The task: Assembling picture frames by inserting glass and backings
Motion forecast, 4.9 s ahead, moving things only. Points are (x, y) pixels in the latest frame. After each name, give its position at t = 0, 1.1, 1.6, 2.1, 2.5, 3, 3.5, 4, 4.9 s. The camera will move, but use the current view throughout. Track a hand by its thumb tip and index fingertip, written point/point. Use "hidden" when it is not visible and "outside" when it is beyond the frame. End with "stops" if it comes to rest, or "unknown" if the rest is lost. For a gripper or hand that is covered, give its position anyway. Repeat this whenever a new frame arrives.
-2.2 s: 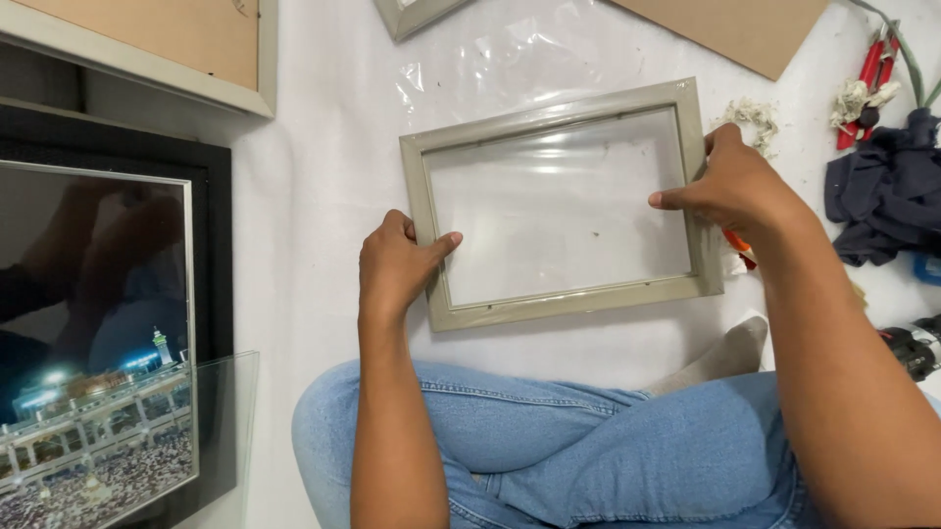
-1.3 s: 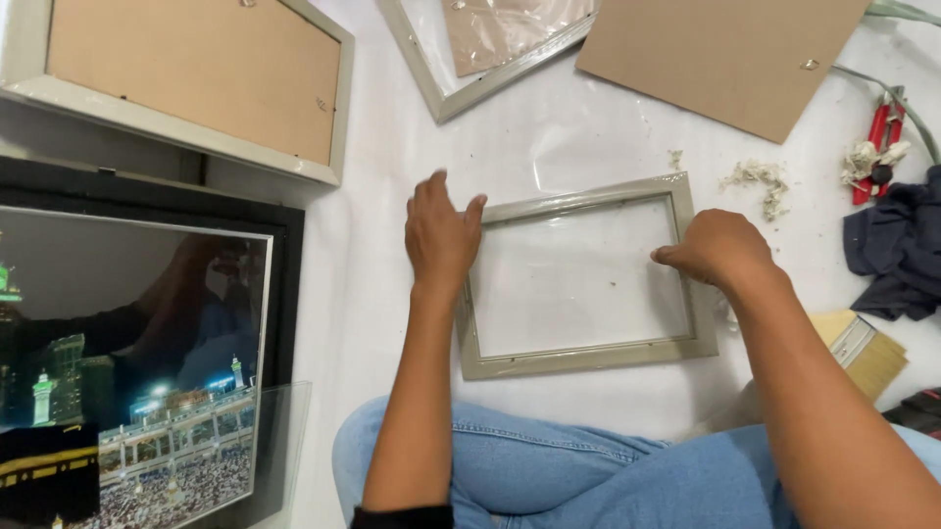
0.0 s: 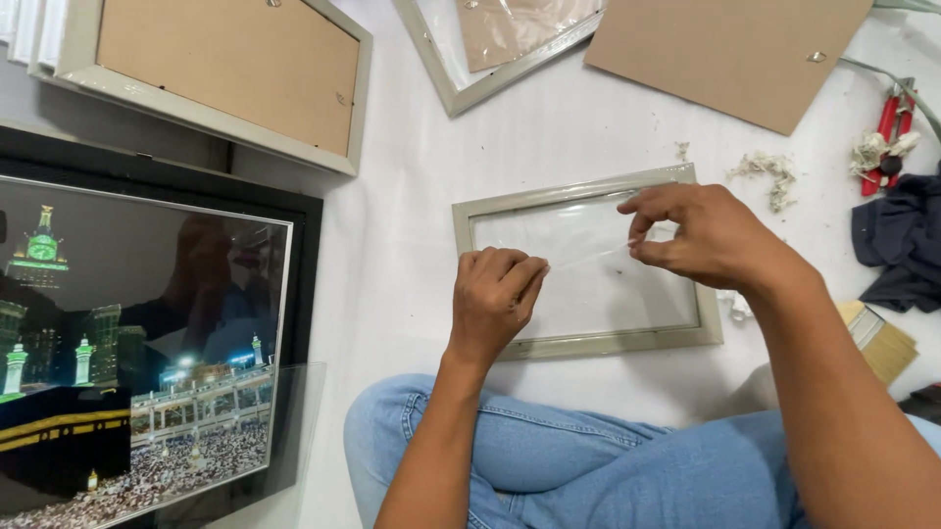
clear plastic film: (581, 228) (577, 267) (580, 268) (574, 268) stops
left hand: (540, 265)/(541, 265) (584, 364)/(586, 278) (588, 337)/(598, 297) (588, 313)/(596, 305) (594, 308)/(600, 297) (596, 313)/(600, 301) (599, 319)/(600, 305) (606, 323)/(605, 310) (615, 334)/(624, 294)
right hand: (639, 255)/(646, 255) (686, 260)/(660, 244) (556, 265)/(567, 223) (499, 257)/(527, 209) (502, 257)/(532, 206) (497, 260)/(527, 205) (490, 260)/(531, 202) (498, 259)/(533, 203) (602, 256)/(639, 201)

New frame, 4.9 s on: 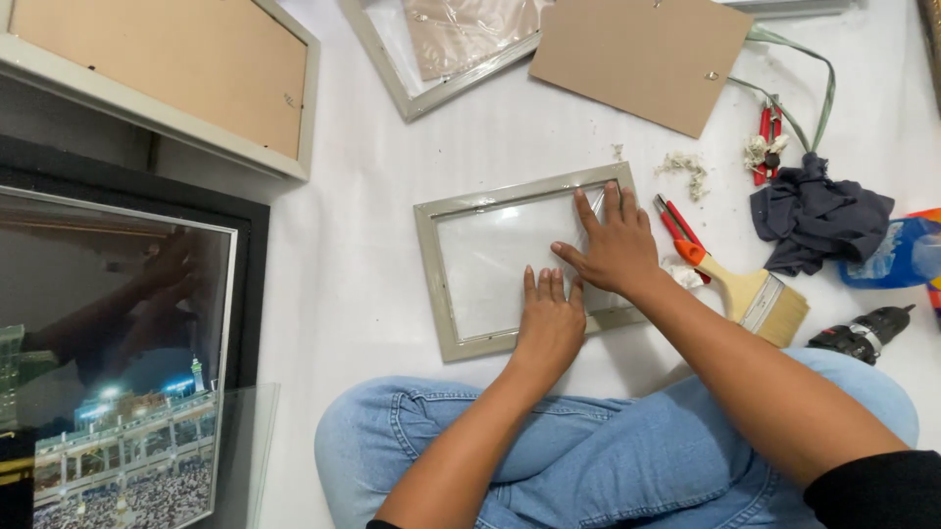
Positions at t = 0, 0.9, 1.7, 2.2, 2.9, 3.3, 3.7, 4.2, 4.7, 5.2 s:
grey-backed silver picture frame: (535, 260) (535, 260) (535, 260) (535, 260) (533, 166) (497, 95) (493, 89) (501, 85) (512, 115) (525, 242)
clear glass pane: (535, 262) (535, 262) (535, 262) (535, 262) (505, 159) (488, 103) (486, 97) (493, 93) (509, 123) (520, 242)
clear plastic film: (535, 260) (535, 260) (535, 260) (535, 260) hidden hidden hidden hidden hidden (529, 241)
left hand: (573, 315)/(577, 279) (570, 319)/(573, 282) (555, 318)/(563, 289) (535, 327)/(536, 296) (511, 175)/(500, 175) (484, 50)/(483, 64) (495, 41)/(493, 54) (497, 38)/(489, 47) (508, 80)/(509, 73) (522, 308)/(531, 289)
right hand: (555, 243)/(582, 194) (545, 243)/(575, 191) (564, 256)/(564, 219) (613, 256)/(609, 235) (784, 95)/(759, 95) (839, 71)/(800, 79) (831, 79)/(801, 78) (476, 219)/(470, 182) (503, 214)/(518, 161) (686, 91)/(677, 97)

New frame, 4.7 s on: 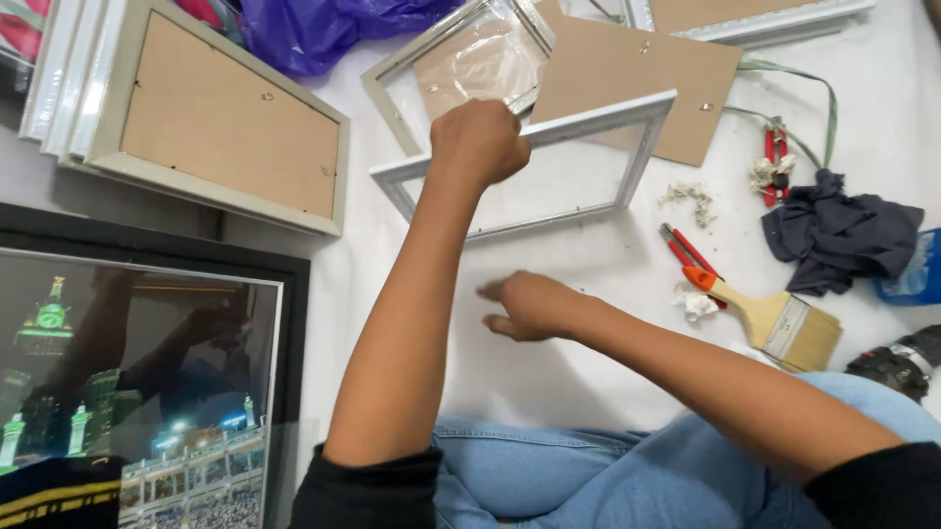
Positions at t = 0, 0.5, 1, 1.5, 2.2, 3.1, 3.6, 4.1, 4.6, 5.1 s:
grey-backed silver picture frame: (525, 173) (546, 287) (552, 298) stops
clear glass pane: (528, 179) (549, 288) (570, 299) (570, 299) (570, 299) (570, 299) (570, 299) hidden hidden hidden
brown backing board: (637, 88) (637, 88) (637, 80) (668, 77) (547, 231) (552, 259) (518, 272) (533, 301) (537, 306) (548, 304)
left hand: (505, 148)/(508, 142) (538, 352)/(545, 333) (550, 357)/(541, 330) (555, 362)/(544, 348) (443, 288)/(448, 270) (582, 374)/(575, 333) (588, 376)/(572, 349) (580, 353)/(574, 321) (579, 362)/(576, 341) (470, 336)/(443, 327)
right hand: (513, 263)/(524, 215) (688, 135)/(683, 141) (696, 106)/(720, 117) (758, 89)/(754, 82) (656, 198)/(722, 124) (562, 229)/(568, 205) (543, 253)/(515, 215) (554, 279)/(537, 239) (539, 303)/(532, 254) (625, 311)/(640, 270)

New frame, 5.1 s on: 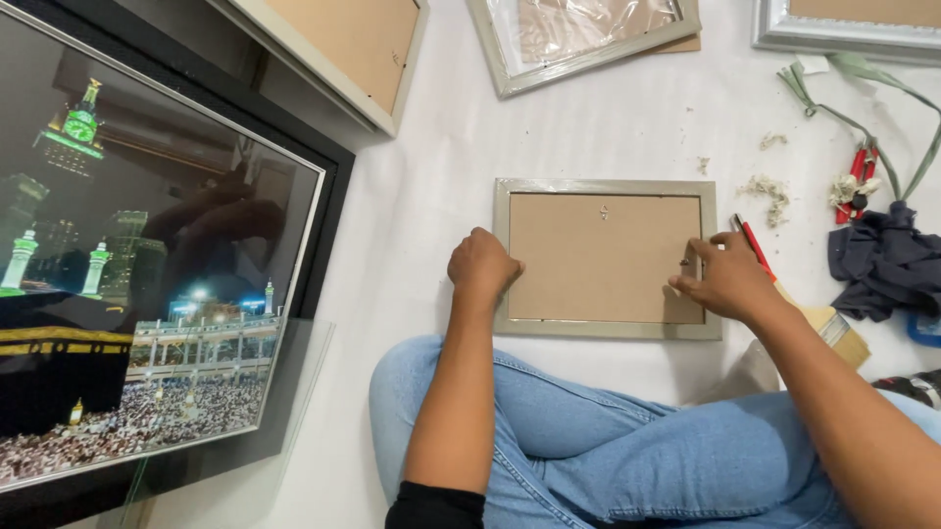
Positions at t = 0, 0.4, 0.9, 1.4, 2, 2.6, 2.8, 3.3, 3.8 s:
grey-backed silver picture frame: (606, 259) (606, 259) (606, 259) (606, 259) (606, 259) (621, 250) (624, 239) (585, 206) (500, 57)
brown backing board: (606, 259) (606, 259) (606, 259) (606, 259) (606, 259) (627, 255) (630, 245) (592, 216) (490, 63)
left hand: (517, 269)/(488, 253) (508, 269)/(481, 251) (554, 289)/(512, 255) (544, 292)/(516, 254) (543, 292)/(515, 254) (527, 250)/(499, 267) (519, 251)/(493, 264) (449, 229)/(439, 228) (424, 200)/(410, 208)
right hand: (673, 281)/(693, 247) (720, 286)/(709, 263) (716, 295)/(711, 259) (715, 301)/(719, 255) (685, 287)/(690, 248) (708, 244)/(723, 272) (724, 236)/(731, 255) (719, 246)/(711, 201) (582, 52)/(613, 1)

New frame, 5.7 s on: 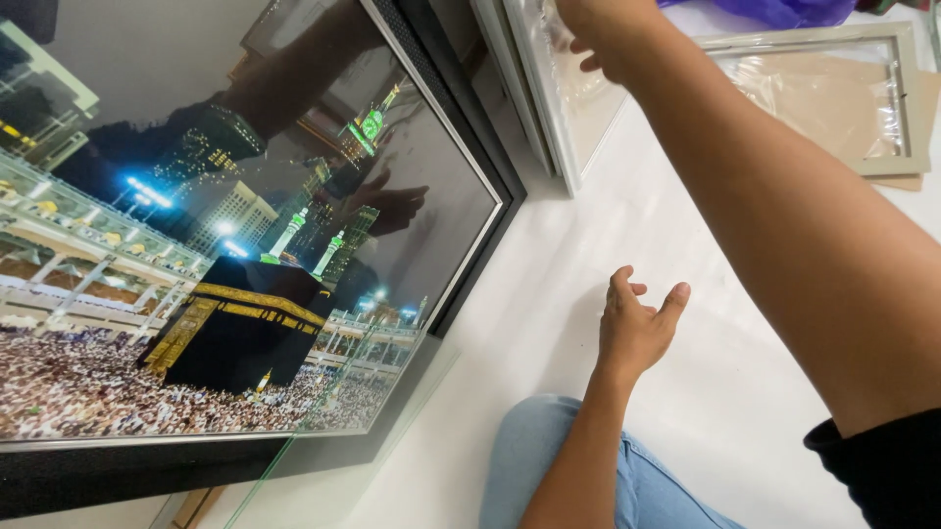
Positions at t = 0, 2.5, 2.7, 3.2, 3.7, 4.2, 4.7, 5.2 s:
grey-backed silver picture frame: (581, 73) hidden hidden hidden hidden (753, 78) stops
brown backing board: (585, 81) hidden hidden hidden hidden (717, 82) stops
clear glass pane: hidden outside outside outside hidden outside (799, 370) (912, 363)
left hand: (684, 288)/(628, 275) outside outside outside unknown

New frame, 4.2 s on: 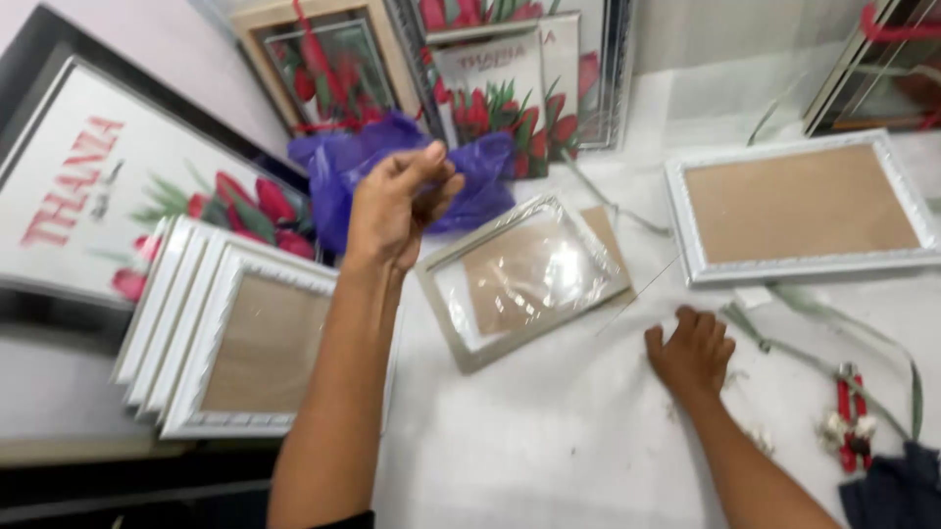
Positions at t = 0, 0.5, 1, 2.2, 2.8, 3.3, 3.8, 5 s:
clear glass pane: (537, 250) (549, 494) (596, 451) (754, 385) (726, 390) (720, 382) (699, 355) (578, 498)
grey-backed picture frame: (523, 279) (523, 279) (523, 279) (532, 387) (578, 515) (573, 504) stops
clear plastic film: (523, 279) (523, 279) (523, 279) (531, 385) (577, 513) (576, 505) (562, 402) (516, 386)
left hand: (433, 151)/(429, 163) (435, 498)/(441, 503) (438, 422)/(454, 426) (487, 466)/(479, 447) outside (521, 528)/(525, 526) (495, 358)/(491, 357) (458, 521)/(468, 527)
right hand: (659, 333)/(681, 318) (654, 395)/(617, 432) (733, 413)/(728, 408) (780, 385)/(788, 380) (783, 414)/(788, 404) (789, 405)/(799, 400) (782, 408)/(798, 403) (660, 473)/(651, 470)

